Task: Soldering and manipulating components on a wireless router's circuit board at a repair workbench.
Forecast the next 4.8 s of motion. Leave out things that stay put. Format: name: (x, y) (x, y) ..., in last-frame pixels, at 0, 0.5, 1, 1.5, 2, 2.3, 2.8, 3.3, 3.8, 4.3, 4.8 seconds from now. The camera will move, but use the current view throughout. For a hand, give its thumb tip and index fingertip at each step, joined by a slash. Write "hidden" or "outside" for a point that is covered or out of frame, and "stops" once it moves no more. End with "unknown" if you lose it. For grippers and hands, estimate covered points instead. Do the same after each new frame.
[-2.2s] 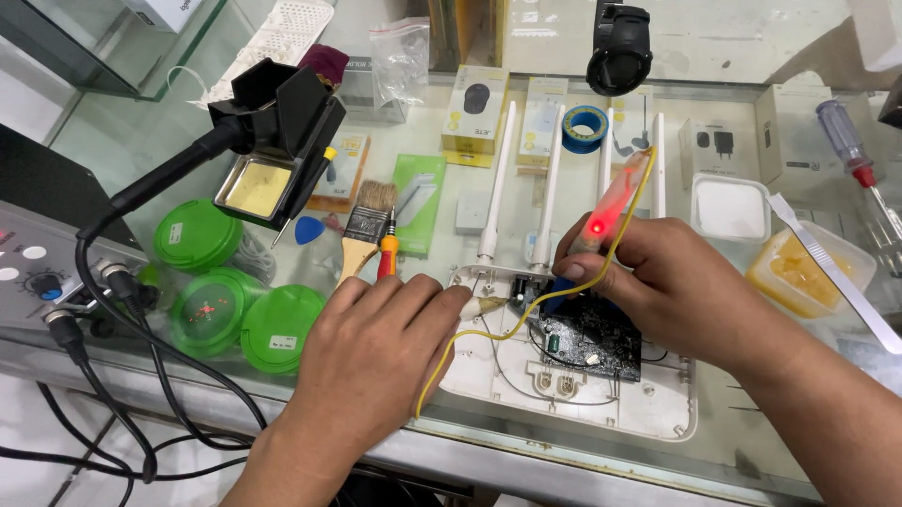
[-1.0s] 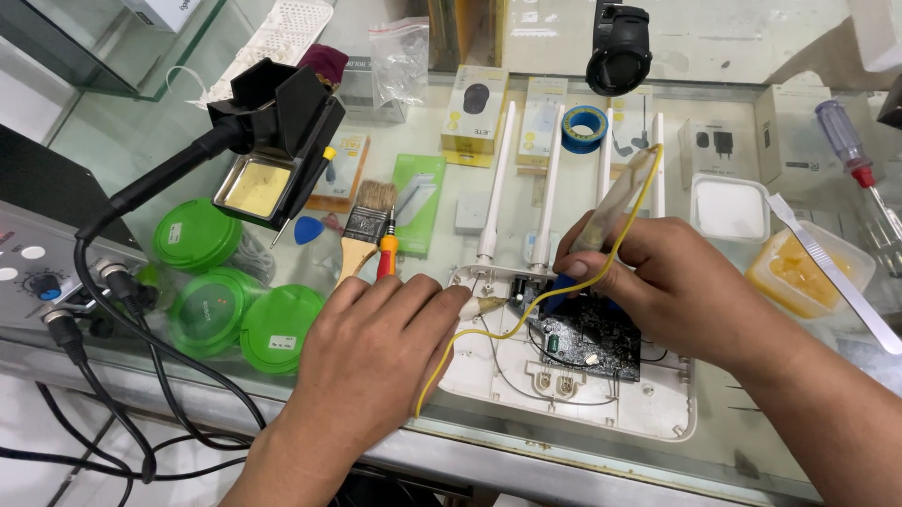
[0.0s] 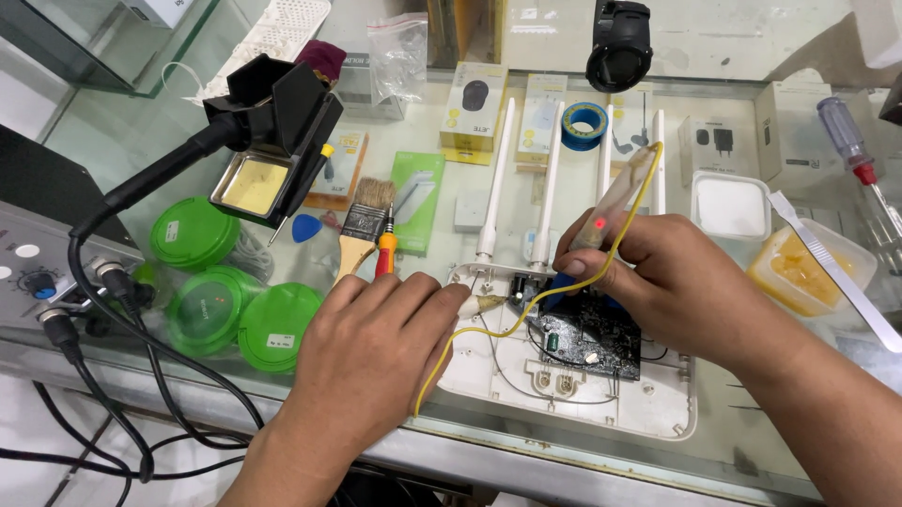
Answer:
translucent LED tester probe with blue tip: (609, 211) (608, 211) (608, 213) (606, 230) (660, 226) (660, 247) (657, 243) (656, 242) (657, 239) stops
right hand: (572, 252)/(568, 278) (572, 254)/(569, 275) (573, 253)/(569, 278) (563, 272)/(564, 281) (615, 272)/(600, 277) (627, 301)/(614, 308) (623, 289)/(606, 302) (619, 290)/(600, 303) (624, 284)/(605, 299) (623, 285)/(603, 301) (629, 285)/(622, 305)

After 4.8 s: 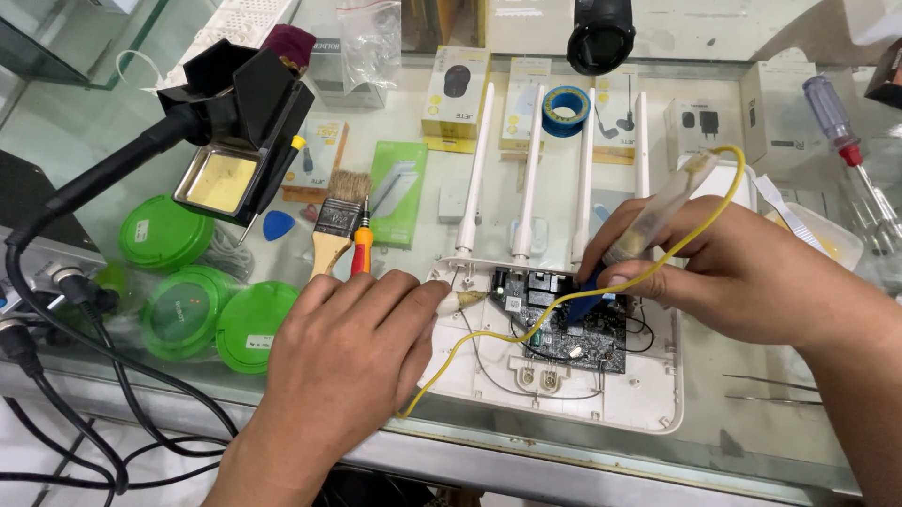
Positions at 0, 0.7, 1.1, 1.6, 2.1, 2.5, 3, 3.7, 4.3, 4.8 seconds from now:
translucent LED tester probe with blue tip: (648, 225) (642, 236) (642, 235) (641, 237) (640, 240) (642, 245) (650, 255) (676, 261) (671, 263) (668, 268)
right hand: (614, 277)/(607, 296) (607, 289)/(590, 302) (604, 289)/(590, 303) (601, 287)/(585, 303) (605, 292)/(595, 308) (601, 302)/(584, 309) (603, 315)/(576, 310) (635, 327)/(607, 313) (631, 330)/(600, 314) (627, 334)/(603, 324)

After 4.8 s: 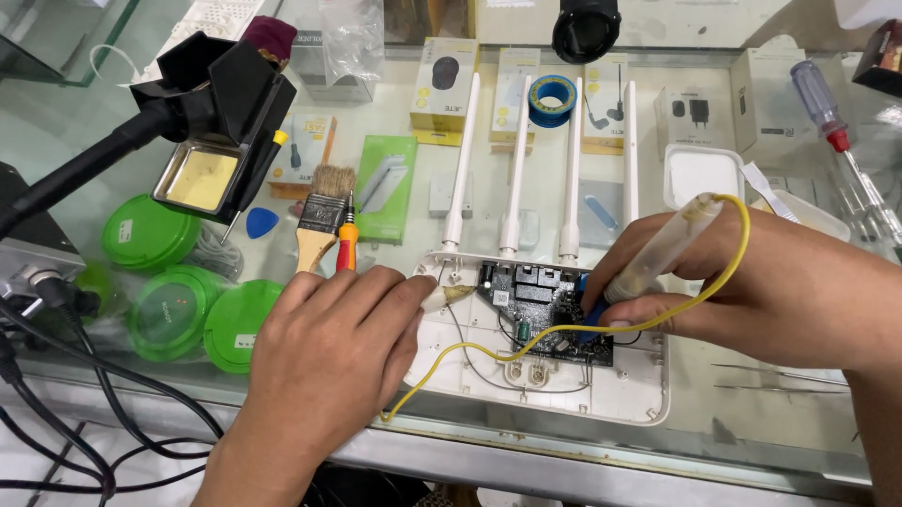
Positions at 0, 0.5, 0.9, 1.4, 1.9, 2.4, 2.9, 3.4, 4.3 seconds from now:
translucent LED tester probe with blue tip: (654, 259) (656, 263) (645, 276) (644, 284) (645, 282) (637, 274) (635, 270) (628, 286) (693, 226)
right hand: (614, 326)/(590, 317) (614, 330)/(583, 309) (598, 340)/(569, 323) (596, 340)/(562, 321) (597, 339)/(560, 320) (595, 333)/(561, 316) (590, 329)/(561, 313) (580, 338)/(543, 322) (633, 282)/(618, 281)

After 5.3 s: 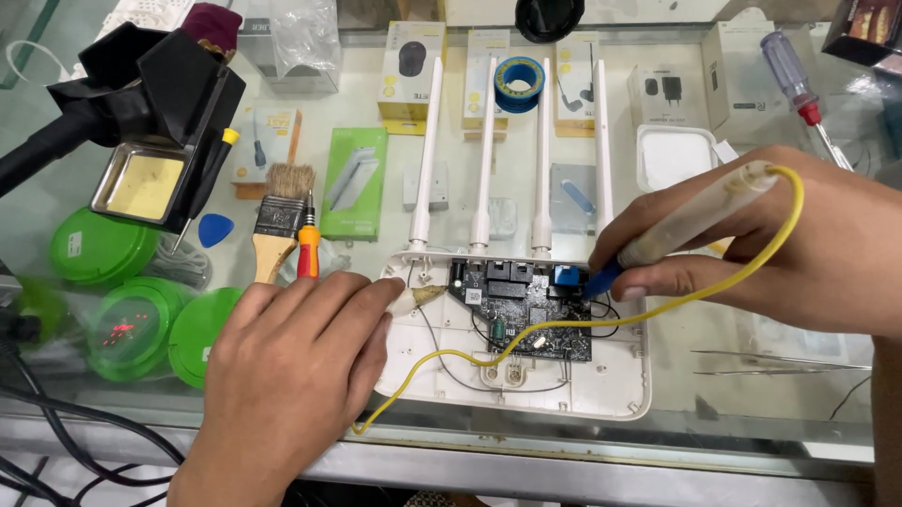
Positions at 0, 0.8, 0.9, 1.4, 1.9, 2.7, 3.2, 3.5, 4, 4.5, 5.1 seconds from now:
translucent LED tester probe with blue tip: (684, 225) (680, 276) (681, 280) (696, 277) (693, 274) (694, 273) (704, 260) (699, 257) (711, 261) (708, 262) (715, 260)
left hand: (383, 312)/(395, 290) (382, 310)/(396, 287) (382, 310)/(397, 287) (376, 311)/(400, 287) (363, 310)/(396, 291) (362, 305)/(383, 290) (358, 315)/(378, 291) (358, 318)/(379, 292) (366, 306)/(389, 288) stops
right hand: (624, 295)/(599, 276) (625, 322)/(590, 291) (628, 327)/(592, 292) (632, 331)/(595, 291) (629, 324)/(591, 285) (627, 329)/(592, 293) (675, 299)/(630, 264) (660, 298)/(612, 280) (645, 324)/(605, 303) (640, 323)/(603, 302) (649, 324)/(608, 304)

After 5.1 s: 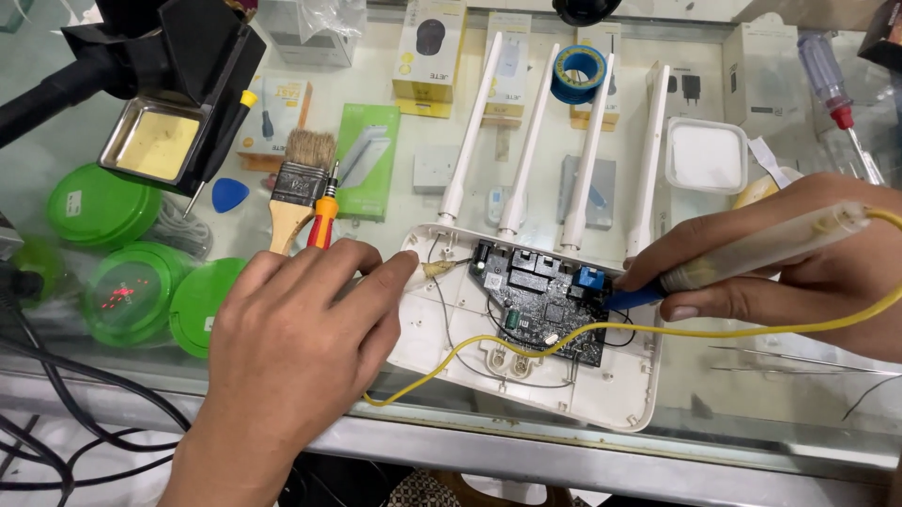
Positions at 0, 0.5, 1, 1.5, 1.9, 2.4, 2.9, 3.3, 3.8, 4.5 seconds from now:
translucent LED tester probe with blue tip: (747, 253) (748, 255) (732, 287) (692, 281) (689, 282) (692, 281) stops
right hand: (673, 315)/(631, 293) (669, 323)/(632, 289) (656, 341)/(591, 307) (640, 333)/(585, 304) (634, 332)/(580, 299) (634, 327)/(572, 302) (630, 330)/(570, 308) (632, 334)/(571, 301) (630, 328)/(575, 304) (630, 323)/(571, 303)

